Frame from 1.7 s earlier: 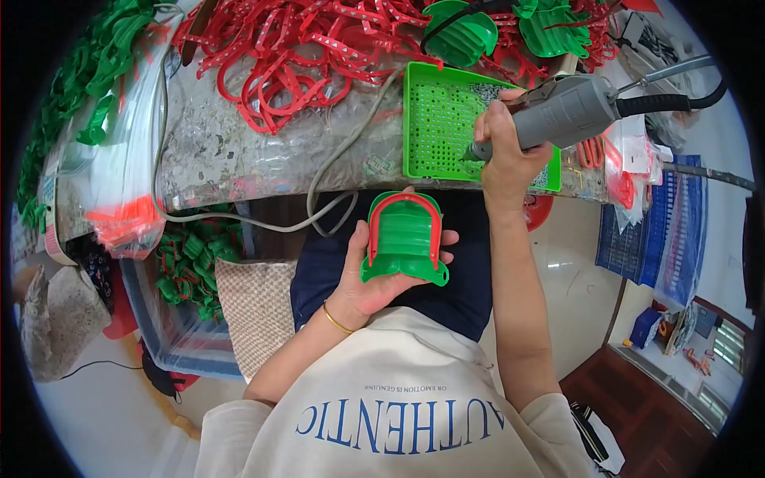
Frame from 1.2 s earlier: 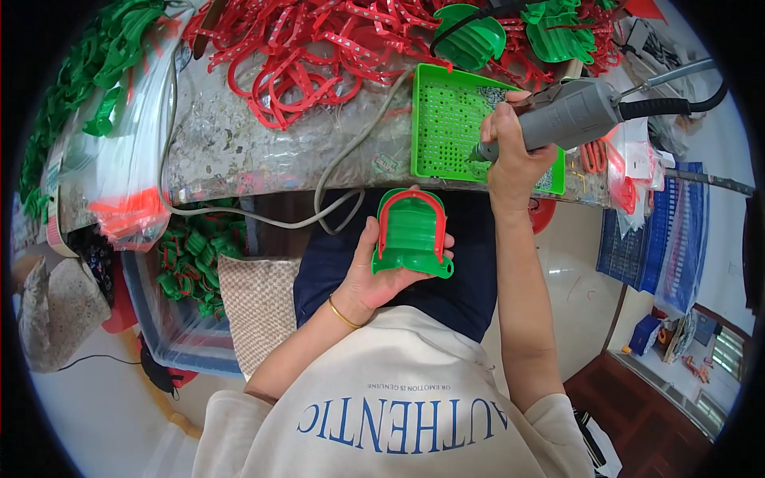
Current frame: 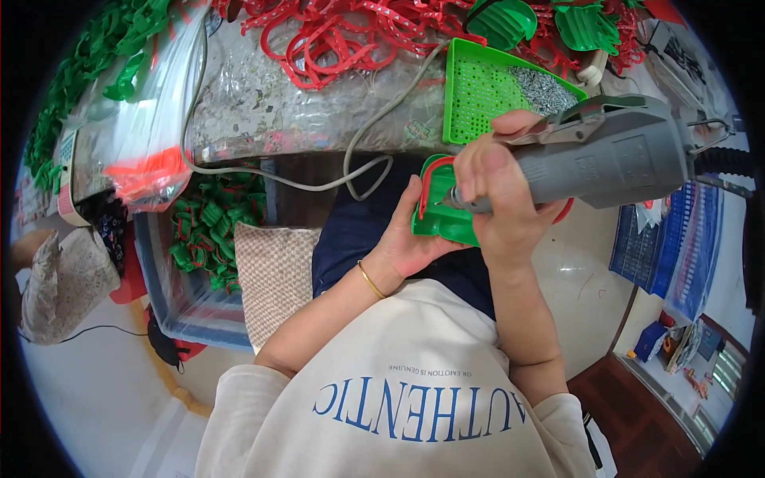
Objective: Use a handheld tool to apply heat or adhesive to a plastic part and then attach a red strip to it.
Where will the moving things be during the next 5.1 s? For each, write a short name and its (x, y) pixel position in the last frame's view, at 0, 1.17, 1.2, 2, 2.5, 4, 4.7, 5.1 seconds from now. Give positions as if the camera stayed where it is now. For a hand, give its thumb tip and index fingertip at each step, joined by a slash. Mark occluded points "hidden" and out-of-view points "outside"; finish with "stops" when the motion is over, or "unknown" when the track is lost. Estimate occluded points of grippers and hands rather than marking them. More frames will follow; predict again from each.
gray electric screwdriver: (580, 158) (548, 179) (548, 180) (699, 99) hidden hidden hidden hidden
green plastic part with red strip: (442, 203) (431, 201) (431, 201) (437, 205) (233, 257) hidden hidden hidden
green plastic part: (502, 22) (502, 22) (502, 22) (502, 22) (502, 22) (533, 40) (392, 164) (281, 157)
left hand: (406, 170)/(462, 174) (405, 173)/(457, 174) (405, 174)/(457, 174) (394, 165)/(465, 170) (204, 256)/(232, 231) (319, 218)/(329, 212) (421, 218)/(394, 105) (230, 182)/(287, 120)
right hand: (484, 146)/(495, 117) (456, 164)/(472, 142) (456, 164)/(472, 143) (672, 65)/(655, 37) (661, 77)/(678, 72) (565, 56)/(563, 53) (416, 191)/(417, 207) (379, 233)/(375, 244)

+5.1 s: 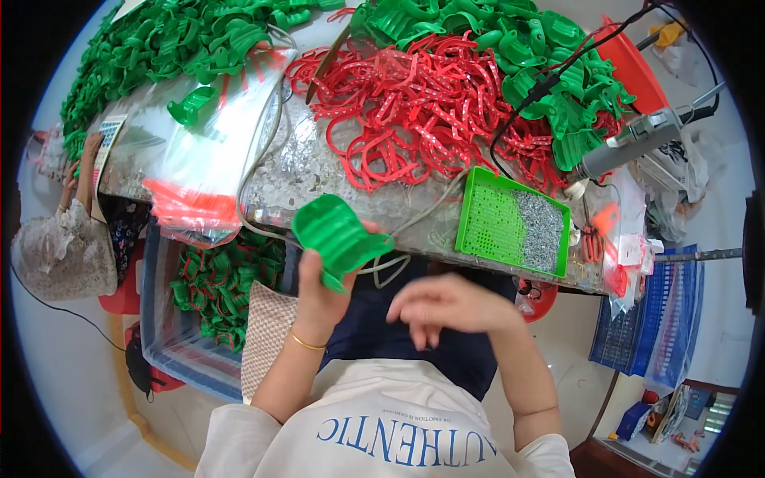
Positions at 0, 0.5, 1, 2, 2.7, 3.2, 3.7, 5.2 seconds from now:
green plastic part: (337, 239) (375, 268) (394, 270) (434, 273) (436, 280) (437, 282) (435, 294) (448, 276)
red plastic strip: hidden (395, 137) (442, 176) (441, 242) (448, 248) (443, 249) (443, 258) (459, 243)
left hand: (304, 249)/(348, 211) (336, 262)/(387, 249) unknown
right hand: (407, 313)/(399, 322) (404, 180)/(403, 162) (464, 189)/(463, 180) (460, 265)/(461, 257) (459, 265)/(458, 259) (457, 266)/(457, 260) (529, 249)/(541, 242) (470, 265)/(470, 260)

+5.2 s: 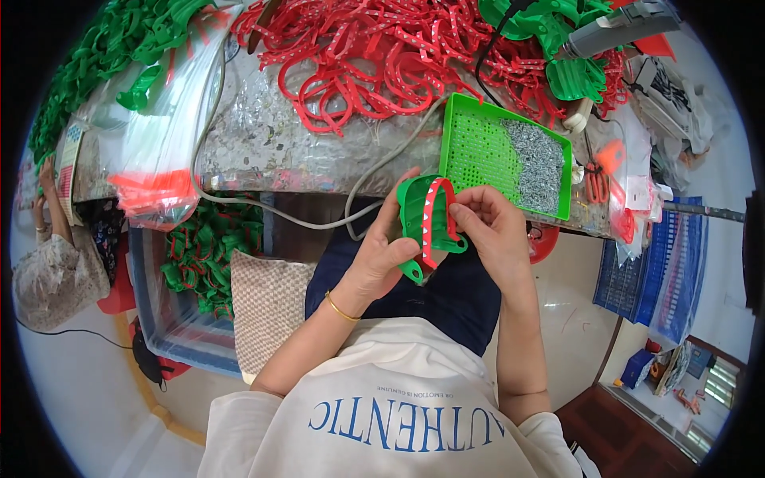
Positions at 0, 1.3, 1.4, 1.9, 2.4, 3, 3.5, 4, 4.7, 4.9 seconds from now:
gray electric screwdriver: (622, 29) (622, 29) (622, 29) (678, 157) (661, 160) (568, 155) (565, 157) (591, 165) (571, 189) (572, 194)
green plastic part: (428, 223) (426, 242) (429, 245) (454, 257) (450, 252) (441, 248) (438, 247) (441, 249) (444, 252) (446, 254)
red plastic strip: (439, 183) (433, 201) (438, 201) (462, 220) (455, 218) (447, 215) (445, 214) (447, 214) stops
left hand: (417, 244)/(415, 175) (400, 232)/(442, 202) (402, 231)/(454, 216) (433, 240)/(468, 221) (428, 240)/(459, 217) (417, 236)/(450, 218) (414, 236)/(448, 218) unknown
right hand: (454, 208)/(455, 202) (604, 99)/(618, 89) (614, 56)/(626, 43) (674, 227)/(640, 132) (612, 136)/(613, 112) (523, 133)/(532, 130) (523, 134)/(531, 133) (549, 137)/(557, 129) (514, 166)/(519, 153) (517, 169)/(522, 156)

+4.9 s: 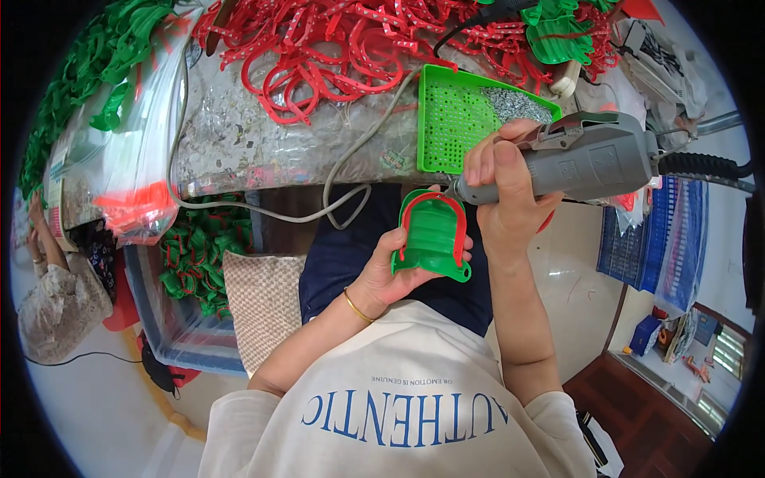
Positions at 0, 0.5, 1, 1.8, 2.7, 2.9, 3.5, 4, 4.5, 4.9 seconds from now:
gray electric screwdriver: (562, 164) (593, 194) (672, 129) (542, 105) (605, 144) (593, 146) (587, 167) (658, 163) (562, 118) (557, 119)
green plastic part: (433, 235) (437, 238) (410, 232) (402, 195) (410, 186) (410, 188) (409, 187) (396, 192) stops
red plastic strip: (435, 196) (442, 194) (413, 184) (401, 150) (406, 140) (405, 140) (404, 140) (392, 144) (395, 145) (396, 149)
left hand: (400, 223)/(446, 204) (405, 226)/(456, 209) (370, 224)/(426, 191) (357, 178)/(415, 163) (369, 170)/(428, 160) (368, 172)/(426, 162) (364, 170)/(423, 159) (360, 175)/(417, 168) (343, 173)/(418, 165) (350, 175)/(402, 154)
right hand: (496, 139)/(502, 124) (519, 161)/(526, 144) (614, 99)/(598, 65) (492, 91)/(501, 87) (530, 124)/(527, 105) (515, 125)/(516, 109) (503, 143)/(507, 128) (613, 167)/(588, 116) (512, 100)/(521, 95) (509, 101)/(517, 97)

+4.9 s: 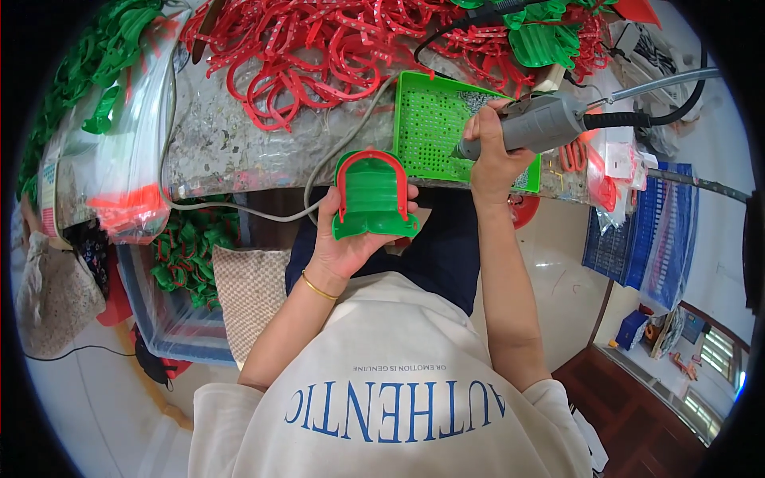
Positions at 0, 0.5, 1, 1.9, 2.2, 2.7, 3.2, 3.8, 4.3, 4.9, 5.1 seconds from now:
gray electric screwdriver: (528, 128) (526, 129) (473, 197) (439, 204) (441, 227) (619, 61) outside stops
green plastic part: (373, 197) (371, 197) (382, 205) (378, 213) (377, 216) (344, 208) (196, 279) hidden hidden hidden hidden
red plastic strip: (372, 154) (367, 155) (377, 161) (375, 170) (376, 171) (340, 163) (190, 264) hidden hidden hidden hidden
green plastic part: (543, 44) (543, 44) (543, 44) (543, 44) (543, 44) (543, 44) (543, 44) (536, 52) (536, 110) (319, 215) (276, 225)
left hand: (327, 182)/(378, 157) (326, 183)/(383, 161) (341, 187)/(396, 173) (352, 188)/(400, 179) (351, 197)/(393, 182) (300, 190)/(365, 179) (175, 288)/(188, 261) (214, 253)/(238, 226) (322, 260)/(359, 215) (362, 277)/(281, 161) (333, 295)/(233, 177)
right hand: (483, 108)/(491, 104) (487, 110)/(498, 104) (432, 158)/(437, 129) (391, 177)/(402, 152) (375, 214)/(389, 178) (577, 42)/(562, 22) (571, 83)/(593, 64) (552, 57)/(566, 54) (568, 129)/(573, 121) (357, 252)/(347, 253) (313, 277)/(303, 284)

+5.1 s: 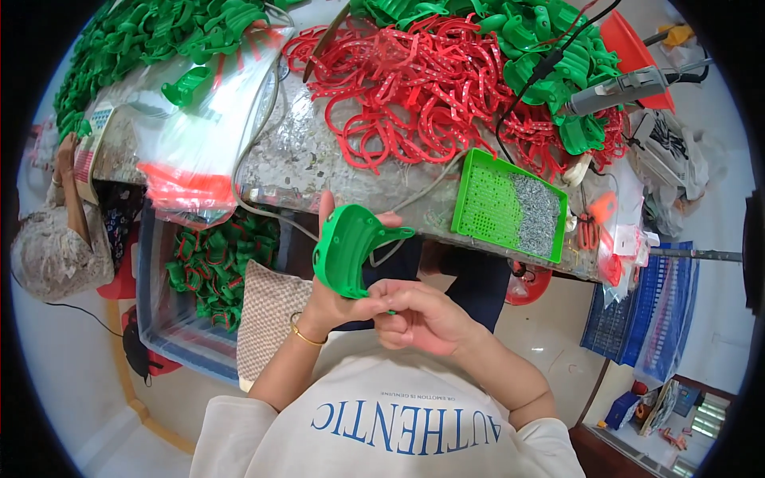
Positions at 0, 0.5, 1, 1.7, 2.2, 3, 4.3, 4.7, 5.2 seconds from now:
gray electric screwdriver: (616, 92) (616, 92) (616, 92) (616, 92) (616, 92) (616, 92) (616, 92) (616, 92) (667, 234)
green plastic part: (351, 250) (362, 249) (369, 242) (412, 249) (423, 261) (424, 263) (419, 278) (443, 291) (457, 289)
red plastic strip: hidden hidden (437, 128) (415, 210) (441, 233) (437, 230) (428, 246) (459, 259) (471, 258)
left hand: (402, 316)/(339, 194) (316, 238)/(373, 226) (326, 228)/(377, 222) (387, 245)/(427, 231) (420, 280)/(418, 218) (422, 288)/(418, 220) (407, 276)/(428, 241) (431, 282)/(460, 255) (444, 273)/(473, 265)
right hand: (386, 298)/(374, 303) (439, 165)/(443, 150) (469, 127)/(467, 112) (454, 242)/(460, 229) (451, 248)/(451, 246) (449, 253)/(449, 254) (465, 272)/(470, 267) (607, 130)/(619, 103) (655, 303)/(634, 255)

